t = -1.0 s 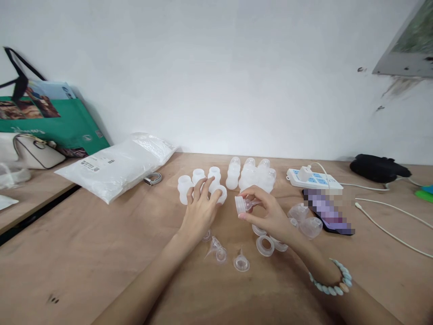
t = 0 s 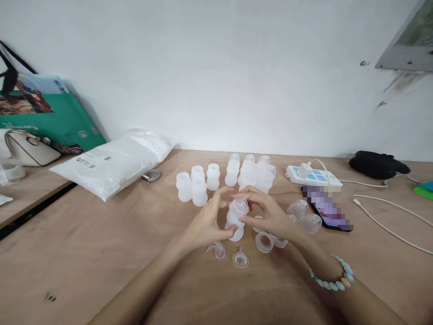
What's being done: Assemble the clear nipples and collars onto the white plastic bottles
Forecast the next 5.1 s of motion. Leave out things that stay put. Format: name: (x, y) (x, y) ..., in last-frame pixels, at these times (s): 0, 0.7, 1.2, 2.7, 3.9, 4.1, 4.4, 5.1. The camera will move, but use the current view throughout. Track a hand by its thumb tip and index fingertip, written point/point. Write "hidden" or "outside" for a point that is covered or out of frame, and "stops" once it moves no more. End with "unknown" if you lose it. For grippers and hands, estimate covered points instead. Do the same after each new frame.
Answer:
left hand: (236, 228)/(236, 193) (234, 221)/(231, 189) (234, 223)/(234, 191) (236, 225)/(230, 200) (240, 232)/(239, 214) (241, 237)/(240, 223) (242, 232)/(239, 224) (241, 228)/(237, 222)
right hand: (238, 218)/(229, 201) (236, 212)/(233, 191) (236, 215)/(235, 196) (234, 221)/(234, 200) (236, 221)/(232, 204) (234, 225)/(226, 207) (226, 216)/(240, 207) (230, 214)/(242, 209)

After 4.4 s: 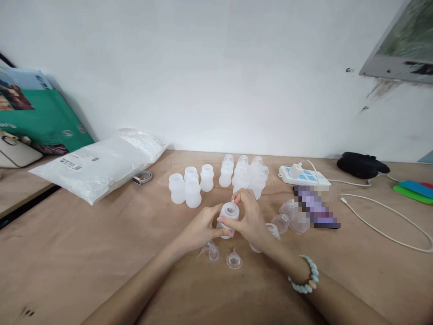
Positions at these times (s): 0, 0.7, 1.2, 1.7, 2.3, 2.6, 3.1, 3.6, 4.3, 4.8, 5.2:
clear collar with nipple: (230, 211) (229, 211) (229, 209) (229, 209) (227, 213) (227, 214) (225, 212) (225, 198) (225, 179) stops
white plastic bottle: (227, 227) (227, 226) (226, 223) (226, 222) (225, 224) (224, 224) (223, 223) (222, 194) (223, 189) stops
clear dome cap: (280, 224) (280, 224) (280, 224) (276, 215) (224, 208) (226, 208) (225, 208) (224, 176) stops
clear silicone nipple: hidden hidden hidden hidden hidden hidden hidden hidden (198, 236) (202, 222) (218, 216)
clear screw collar: (251, 227) (251, 227) (251, 227) (251, 227) (251, 227) (251, 227) (251, 227) (251, 227) (251, 227) (245, 217) (230, 219)
left hand: (235, 233)/(232, 225) (234, 229)/(231, 224) (232, 227)/(232, 218) (232, 228)/(231, 218) (230, 229)/(231, 217) (223, 228)/(232, 217) (224, 227)/(230, 216) (221, 210)/(217, 188) (212, 221)/(212, 224) (199, 229)/(203, 226) (224, 225)/(226, 218)
right hand: (219, 217)/(233, 208) (224, 216)/(235, 210) (228, 212)/(234, 205) (280, 209)/(280, 214) (229, 206)/(214, 199) (224, 220)/(221, 194) (220, 214)/(220, 192) (219, 185)/(223, 169) (244, 197)/(241, 197) (245, 222)/(240, 215) (232, 227)/(226, 212)

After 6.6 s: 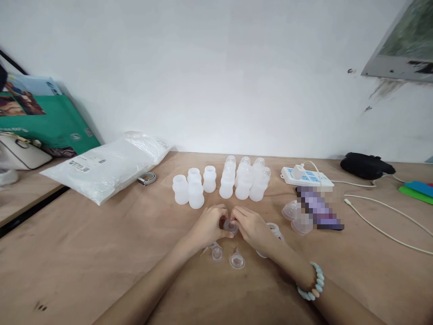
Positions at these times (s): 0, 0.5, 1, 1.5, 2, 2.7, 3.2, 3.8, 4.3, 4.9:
white plastic bottle: (210, 179) (210, 179) (210, 179) (209, 179) (217, 194) (234, 224) (234, 224) (233, 224) (233, 233) (234, 229)
clear silicone nipple: (230, 225) (231, 226) (231, 227) (231, 226) (245, 204) (239, 207) (238, 208) (236, 208) (237, 216) (237, 213)
clear screw collar: (230, 227) (231, 228) (231, 229) (231, 229) (244, 207) (238, 211) (237, 213) (235, 212) (237, 220) (236, 217)
left hand: (232, 238)/(227, 228) (233, 238)/(228, 229) (223, 211)/(226, 191) (212, 183)/(212, 172) unknown
right hand: (234, 220)/(234, 227) (235, 219)/(234, 228) (231, 234)/(230, 211) (230, 239)/(227, 223) (243, 211)/(240, 203) (236, 217)/(232, 199) (240, 216)/(243, 192) (270, 189)/(262, 188) (234, 228)/(229, 205) (258, 211)/(252, 191)

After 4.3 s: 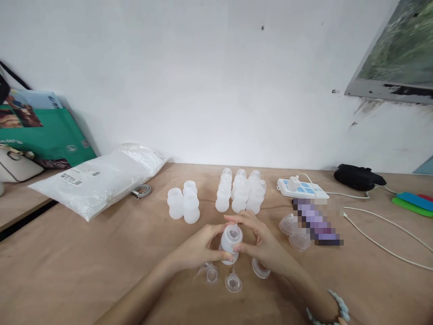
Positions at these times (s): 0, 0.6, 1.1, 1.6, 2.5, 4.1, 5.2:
white plastic bottle: (229, 251) (230, 246) (230, 245) (230, 245) (230, 245) (230, 245) (227, 242)
clear dome cap: (289, 224) (289, 224) (283, 221) (274, 218) stops
clear dome cap: (302, 237) (302, 237) (302, 237) (302, 237) (305, 238) (377, 269) (229, 224)
left hand: (237, 259)/(242, 243) (235, 254)/(239, 239) (235, 253)/(239, 236) (236, 253)/(241, 233) (236, 251)/(240, 236) (237, 252)/(238, 239) (234, 248)/(238, 230)
right hand: (230, 246)/(225, 220) (254, 227)/(248, 204) (283, 220)/(286, 222) (273, 214)/(276, 211) (299, 239)/(297, 233) (367, 268)/(371, 259) (232, 229)/(218, 216)

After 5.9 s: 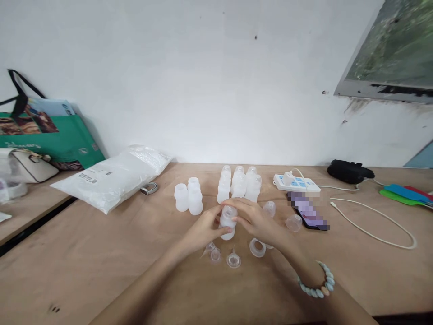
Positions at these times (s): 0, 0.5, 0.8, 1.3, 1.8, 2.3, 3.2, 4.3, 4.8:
white plastic bottle: (227, 228) (222, 213) (207, 165) (213, 185) stops
clear silicone nipple: (229, 214) (215, 202) (200, 151) hidden hidden hidden hidden hidden hidden
clear screw collar: (229, 218) (217, 205) (203, 156) (214, 175) stops
clear dome cap: (229, 212) (214, 201) (199, 150) (214, 170) stops
clear silicone nipple: (209, 249) (209, 249) (209, 249) (209, 249) (209, 249) (209, 249) (211, 234) (213, 220) (222, 223)
clear screw collar: (264, 231) (264, 231) (264, 231) (264, 231) (264, 231) (265, 231) (251, 217) (231, 214) (223, 223)
left hand: (234, 229)/(235, 212) (220, 215)/(220, 203) (209, 165)/(203, 157) (223, 175)/(215, 173) unknown
right hand: (231, 216)/(219, 204) (243, 209)/(236, 186) (289, 180)/(288, 179) (288, 182)/(287, 182) (291, 181)/(291, 181) (262, 225)/(264, 219) (250, 225)/(249, 218) (232, 223)/(225, 210) (224, 232)/(219, 221)

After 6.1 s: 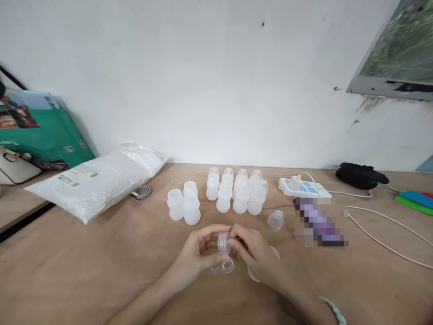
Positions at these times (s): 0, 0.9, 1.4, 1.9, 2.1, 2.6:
clear silicone nipple: (229, 242) (232, 247) (231, 245) (236, 242) (246, 231) (245, 231)
clear screw collar: (223, 242) (225, 248) (223, 246) (228, 245) (236, 231) (234, 232)
left hand: (231, 258)/(232, 229) (230, 261)/(236, 241) (228, 256)/(233, 241) (226, 252)/(221, 233) (200, 221)/(201, 215) (196, 217)/(197, 212)
right hand: (230, 238)/(237, 249) (235, 237)/(244, 256) (235, 236)/(244, 255) (225, 256)/(225, 236) (234, 243)/(232, 225) (234, 241)/(232, 224)

